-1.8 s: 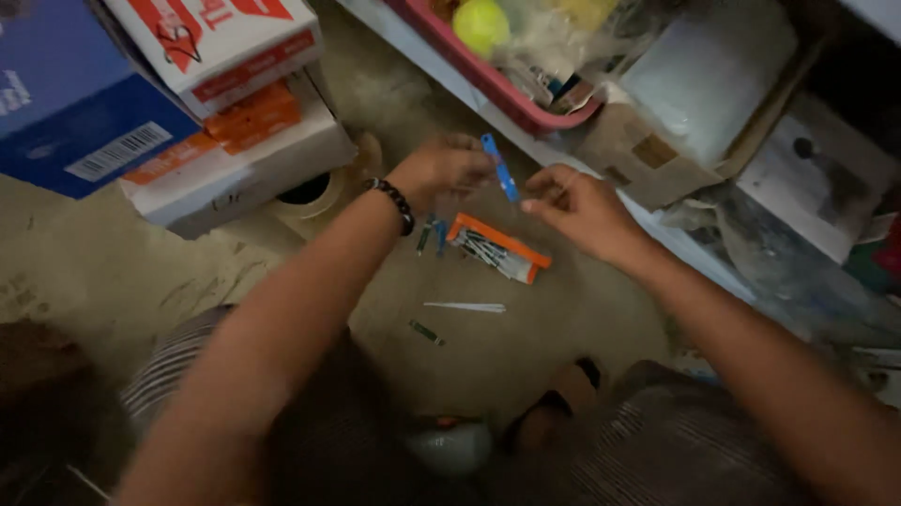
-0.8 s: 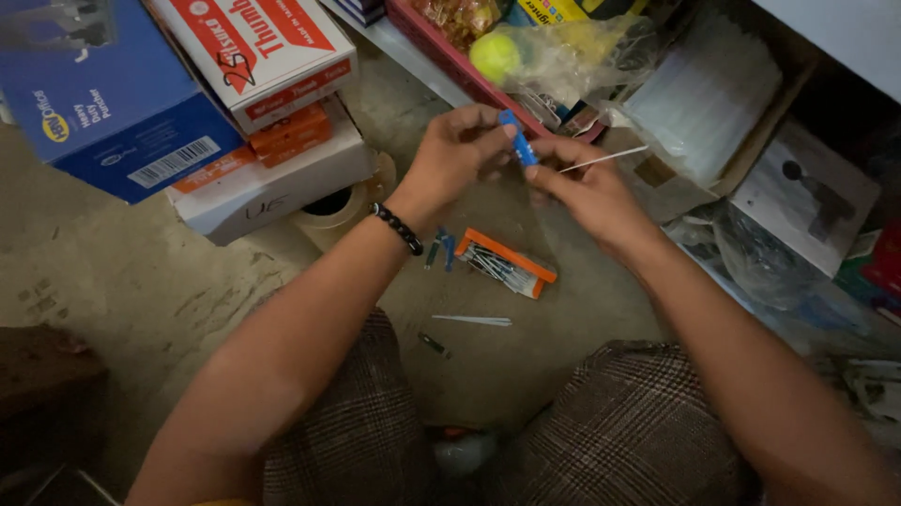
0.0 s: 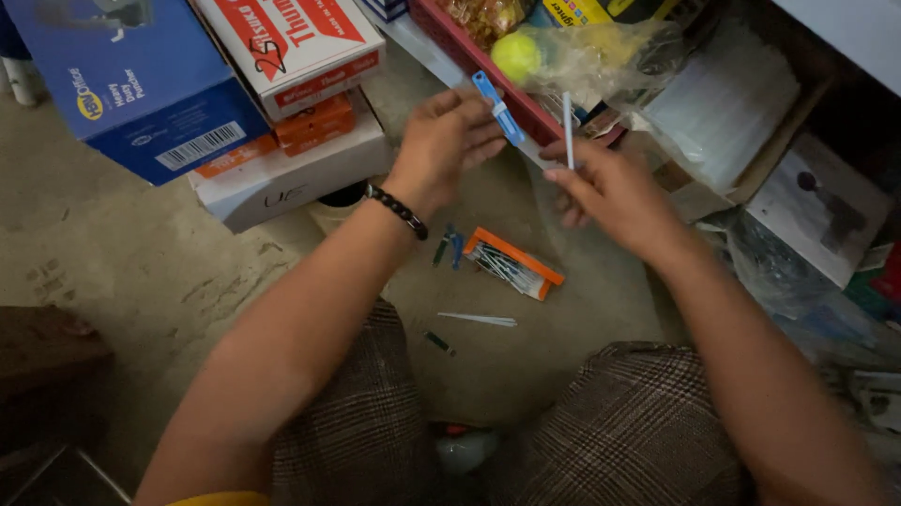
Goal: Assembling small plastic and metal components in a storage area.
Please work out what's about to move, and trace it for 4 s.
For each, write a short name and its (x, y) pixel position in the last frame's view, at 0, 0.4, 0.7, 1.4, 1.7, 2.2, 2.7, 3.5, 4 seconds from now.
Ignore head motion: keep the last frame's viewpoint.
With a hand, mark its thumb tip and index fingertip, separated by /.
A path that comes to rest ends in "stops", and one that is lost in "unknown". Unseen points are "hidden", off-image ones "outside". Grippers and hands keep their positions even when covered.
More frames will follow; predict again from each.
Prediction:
blue plastic fastener base: (498, 108) (503, 109) (503, 110) (518, 123) (522, 127) (533, 137) (538, 135) (545, 137) (547, 140)
white plastic fastener strip: (569, 138) (532, 162) (532, 160) (532, 152) (530, 167) (539, 163) (540, 157) (546, 156) (548, 159)
left hand: (482, 101)/(490, 98) (484, 99)/(490, 104) (482, 101)/(491, 104) (508, 110)/(514, 109) (515, 119)/(519, 113) (528, 129)/(529, 121) (530, 128)/(529, 115) (537, 129)/(541, 111) (542, 133)/(548, 117)
right hand: (552, 177)/(546, 158) (528, 195)/(539, 196) (532, 194)/(539, 190) (538, 174)/(540, 109) (537, 172)/(532, 139) (545, 146)/(552, 139) (551, 129)/(548, 129) (556, 130)/(563, 108) (557, 131)/(564, 109)

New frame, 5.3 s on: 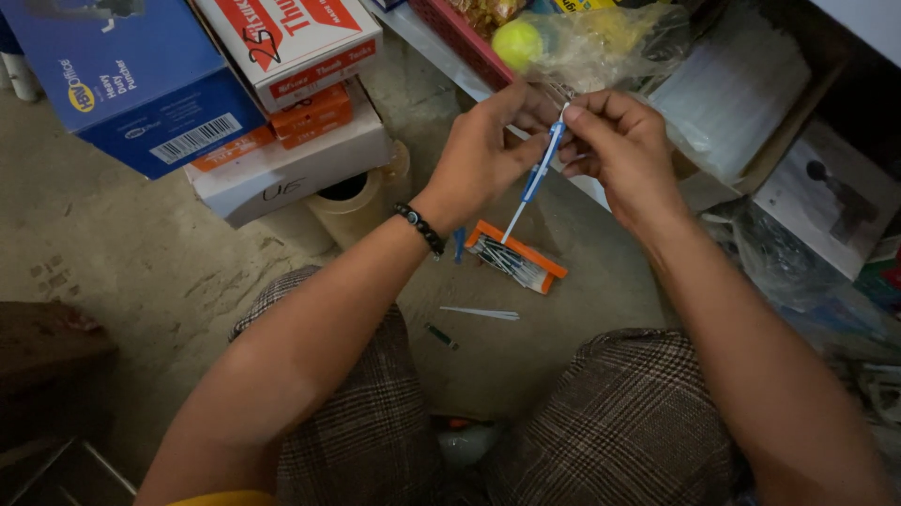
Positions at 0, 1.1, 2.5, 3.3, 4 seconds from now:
blue plastic fastener base: (545, 162) (538, 167) (538, 163) (534, 149) (523, 163)
left hand: (548, 137)/(549, 116) (537, 149)/(538, 121) (539, 133)/(538, 124) (520, 93)/(517, 87) (515, 100)/(517, 99)
right hand: (576, 111)/(567, 109) (562, 110)/(559, 112) (558, 109)/(553, 113) (547, 116)/(547, 91) (534, 130)/(532, 112)

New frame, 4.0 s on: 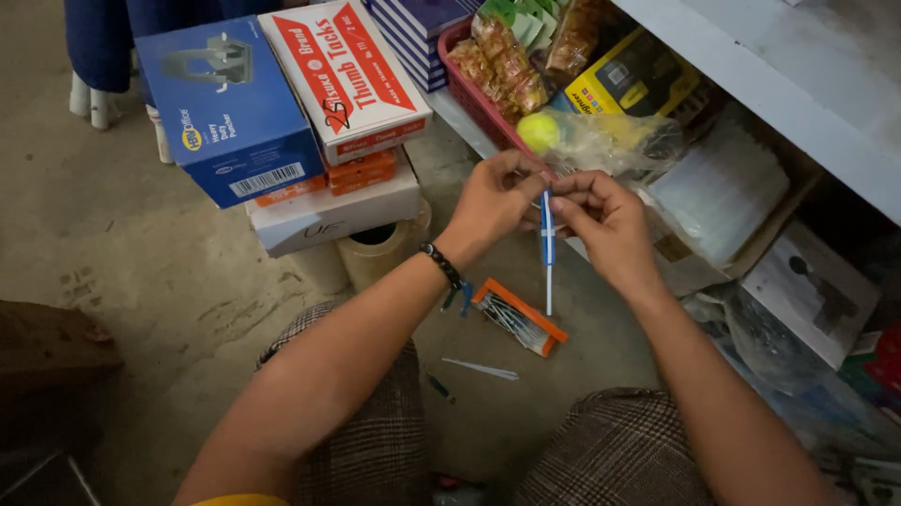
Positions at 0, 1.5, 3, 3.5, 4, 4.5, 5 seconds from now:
blue plastic fastener base: (546, 229) (549, 188) (562, 164) (553, 160) (559, 160) (550, 168) (565, 168)
white plastic fastener strip: (548, 245) (553, 198) (551, 158) (541, 151) (544, 146) (538, 158) (552, 155)
left hand: (544, 177)/(546, 175) (537, 151)/(535, 150) (512, 150)/(513, 136) (509, 135)/(516, 138) (520, 138)/(525, 137) (536, 158)/(525, 158) (530, 152)/(540, 151)
right hand: (559, 203)/(558, 188) (559, 200)/(550, 210) (606, 183)/(614, 168) (594, 191)/(589, 189) (592, 190)/(588, 188) (585, 197)/(583, 194) (600, 198)/(597, 191)

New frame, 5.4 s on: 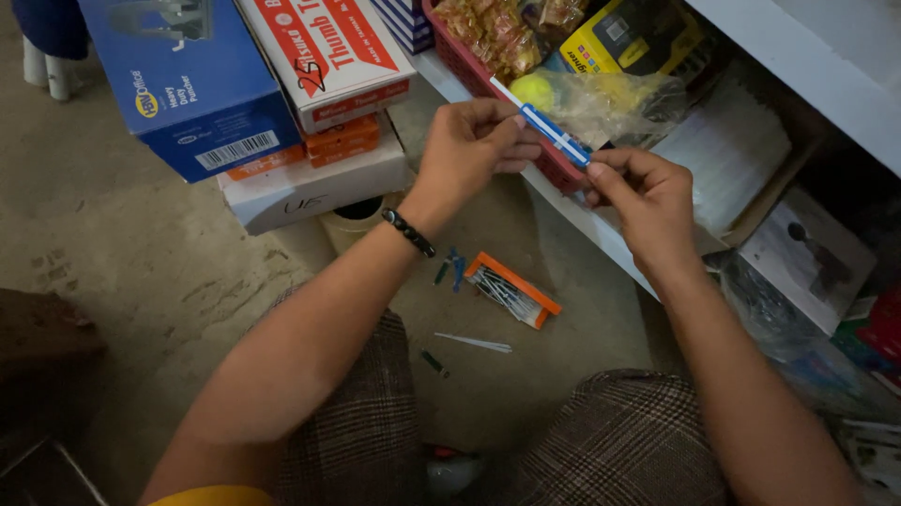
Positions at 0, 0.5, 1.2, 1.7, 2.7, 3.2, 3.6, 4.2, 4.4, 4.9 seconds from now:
blue plastic fastener base: (558, 136) (561, 132) (558, 141) (556, 142) (520, 237) (503, 297) (506, 304) (495, 301) stops
white plastic fastener strip: (545, 125) (548, 120) (543, 126) (544, 131) (510, 225) (498, 293) (501, 301) (491, 299) stops
left hand: (518, 117)/(529, 119) (515, 97)/(518, 96) (553, 138)/(524, 100) (555, 141)/(528, 111) (501, 220)/(499, 225) (493, 303)/(486, 309) (499, 313)/(494, 316) (478, 302)/(479, 307) (476, 303)/(476, 315) (484, 308)/(489, 304)
right hand: (594, 167)/(588, 160) (600, 164)/(592, 156) (583, 161)/(584, 174) (578, 160)/(588, 182) (547, 272)/(537, 258) (520, 326)/(515, 322) (526, 342)/(522, 338) (510, 326)/(508, 316) (512, 333)/(510, 328) (513, 339)/(505, 324)

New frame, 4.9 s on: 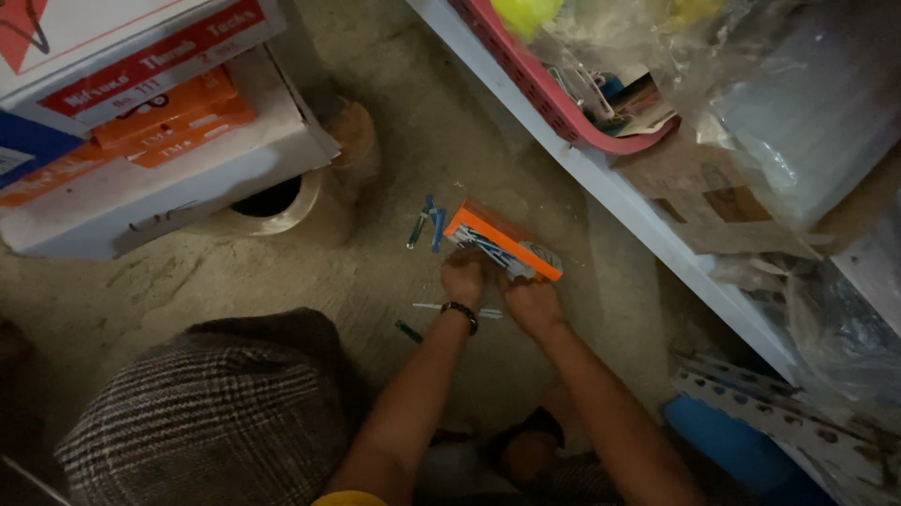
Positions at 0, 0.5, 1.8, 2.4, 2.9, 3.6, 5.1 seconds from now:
blue plastic fastener base: (438, 229) (438, 229) (438, 229) (438, 229) (434, 208) (634, 222) (563, 125)
white plastic fastener strip: (459, 309) (459, 309) (482, 299) (475, 303) hidden hidden (683, 229)
left hand: (480, 259)/(486, 254) (459, 265)/(457, 262) (445, 284)/(440, 279) (436, 243)/(426, 237) (434, 216)/(433, 222) (575, 143)/(556, 161) (515, 58)/(529, 51)
right hand: (515, 294)/(505, 276) (513, 299)/(506, 293) (526, 302)/(525, 298) (500, 316)/(495, 316) (477, 293)/(472, 276) (589, 222)/(615, 198) (589, 192)/(598, 133)

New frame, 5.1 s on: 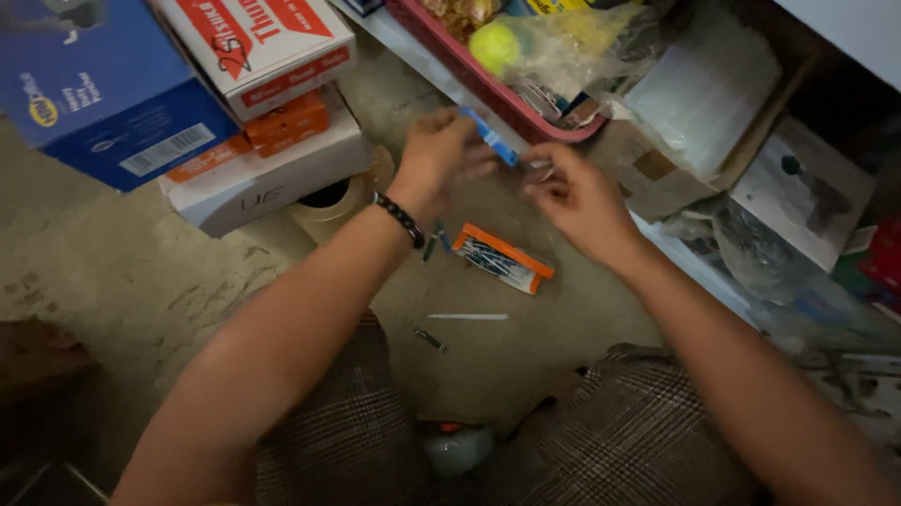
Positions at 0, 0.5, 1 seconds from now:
blue plastic fastener base: (489, 136) (471, 112) (482, 116)
white plastic fastener strip: (538, 166) (510, 177) (511, 180)
left hand: (471, 119)/(481, 115) (453, 95)/(459, 81) (463, 100)/(473, 81)
right hand: (526, 194)/(525, 156) (517, 222)/(515, 214) (520, 225)/(517, 216)

